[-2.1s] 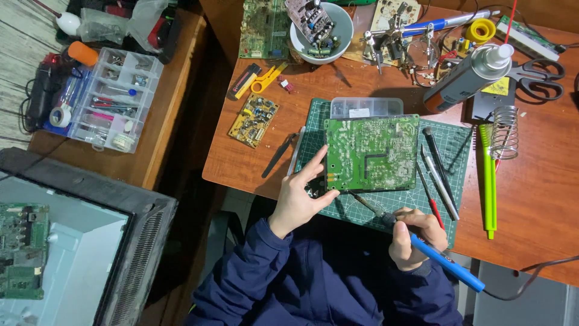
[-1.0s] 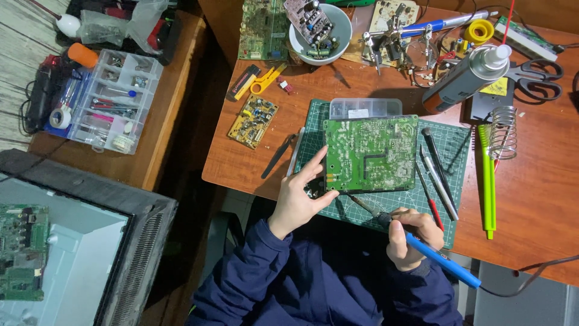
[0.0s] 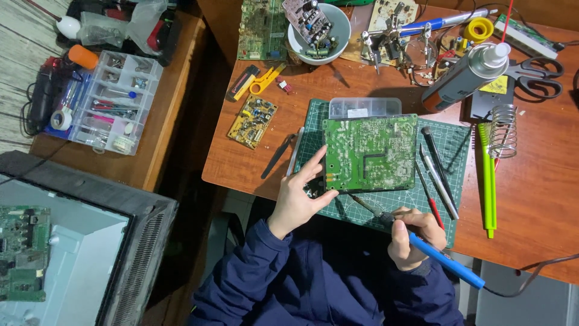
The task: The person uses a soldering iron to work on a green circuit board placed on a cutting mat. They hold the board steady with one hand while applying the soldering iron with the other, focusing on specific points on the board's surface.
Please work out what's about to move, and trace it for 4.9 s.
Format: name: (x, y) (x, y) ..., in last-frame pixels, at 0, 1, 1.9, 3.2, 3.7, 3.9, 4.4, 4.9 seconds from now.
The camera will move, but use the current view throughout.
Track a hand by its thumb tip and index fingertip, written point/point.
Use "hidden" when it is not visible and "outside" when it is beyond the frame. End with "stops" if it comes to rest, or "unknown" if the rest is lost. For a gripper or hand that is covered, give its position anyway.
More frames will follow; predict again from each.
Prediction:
blue soldering iron: (422, 245) (423, 248) (421, 245) (441, 242) (445, 245) (446, 248) (446, 252) (434, 248)
right hand: (401, 219)/(401, 224) (400, 222)/(401, 223) (398, 219)/(398, 220) (422, 217)/(418, 216) (420, 217)/(420, 217) (426, 222)/(426, 223) (425, 223)/(426, 227) (414, 219)/(415, 221)

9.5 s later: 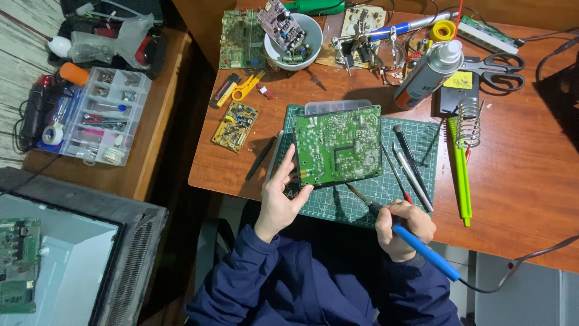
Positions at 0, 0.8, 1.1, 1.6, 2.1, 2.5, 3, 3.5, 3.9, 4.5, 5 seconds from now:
large green circuit board: (339, 147) (335, 159) stops
blue soldering iron: (405, 235) (414, 241) (412, 242) (412, 242) (413, 242) (411, 240) (414, 242) (408, 245) (409, 247) (415, 241) (414, 237)
right hand: (386, 207)/(387, 212) (391, 216)/(390, 221) (388, 215)/(388, 221) (387, 216)/(386, 220) (390, 217)/(388, 219) (387, 215)/(386, 218) (391, 219)/(390, 220) (383, 222)/(382, 223) (386, 224)/(385, 224) (392, 218)/(390, 217) (393, 212)/(392, 217)

